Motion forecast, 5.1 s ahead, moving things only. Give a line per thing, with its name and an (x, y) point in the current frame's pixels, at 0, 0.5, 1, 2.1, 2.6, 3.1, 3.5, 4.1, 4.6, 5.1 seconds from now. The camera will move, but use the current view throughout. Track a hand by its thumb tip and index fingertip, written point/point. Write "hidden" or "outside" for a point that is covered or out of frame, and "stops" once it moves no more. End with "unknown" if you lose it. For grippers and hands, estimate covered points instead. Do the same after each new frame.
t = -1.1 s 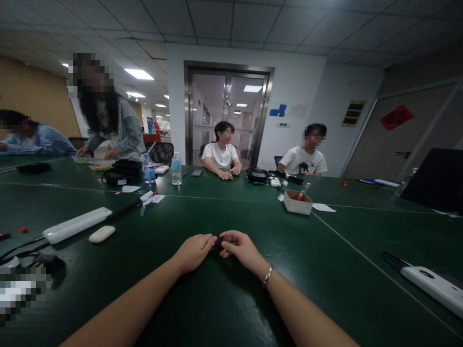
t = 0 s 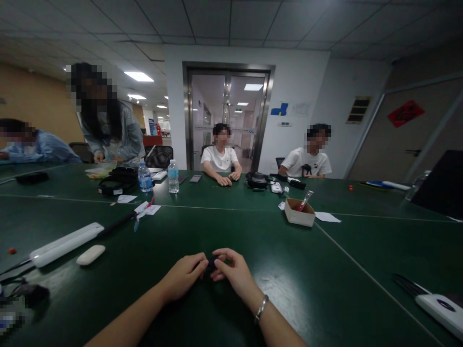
small black block: (211, 264) (211, 262) (210, 264) (211, 263) (211, 262) (212, 253) (215, 244) stops
left hand: (209, 259)/(205, 274) (208, 256)/(205, 270) (207, 256)/(206, 271) (207, 258)/(205, 270) (208, 255)/(206, 267) (211, 245)/(208, 256) (213, 236)/(208, 251) (212, 243)/(212, 245) (211, 237)/(211, 250) (213, 241)/(213, 246)
right hand: (213, 259)/(213, 253) (213, 261)/(212, 254) (214, 263)/(213, 255) (214, 269)/(215, 254) (214, 267)/(216, 253) (216, 251)/(217, 245) (220, 243)/(220, 236) stops

